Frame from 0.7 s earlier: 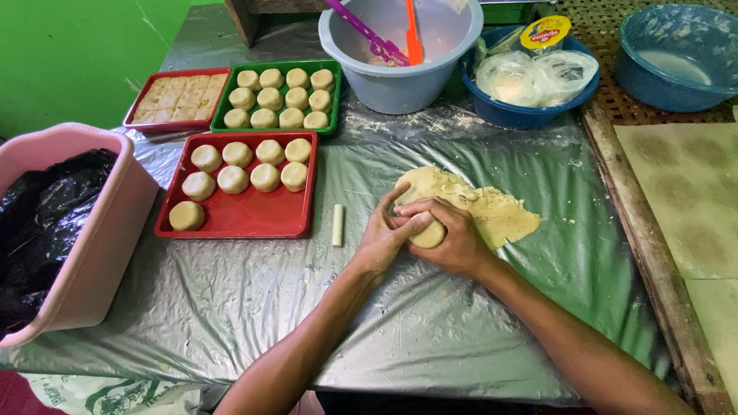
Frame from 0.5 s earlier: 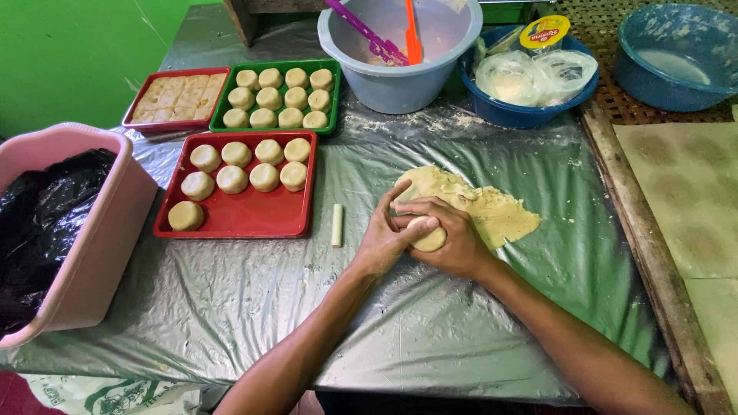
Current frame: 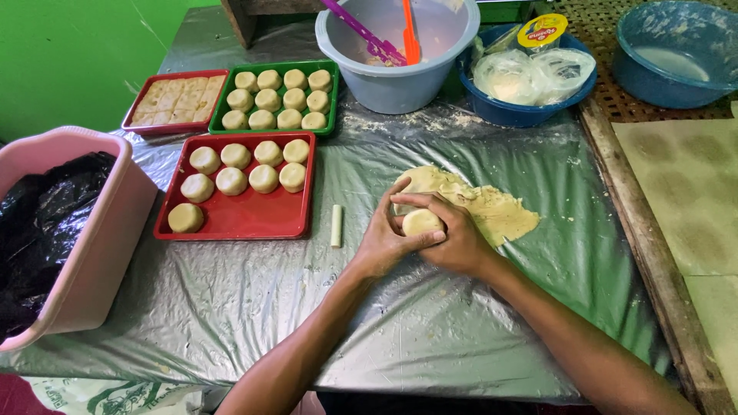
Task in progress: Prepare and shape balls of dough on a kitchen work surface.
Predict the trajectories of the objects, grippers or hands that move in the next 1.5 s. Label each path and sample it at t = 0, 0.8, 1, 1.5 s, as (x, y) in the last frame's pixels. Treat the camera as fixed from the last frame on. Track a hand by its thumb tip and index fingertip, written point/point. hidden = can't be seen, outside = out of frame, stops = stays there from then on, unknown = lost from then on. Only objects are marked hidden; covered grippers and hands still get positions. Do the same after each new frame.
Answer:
left hand: (437, 238)/(404, 177) (443, 239)/(408, 181) (440, 235)/(406, 178) (431, 221)/(408, 182)

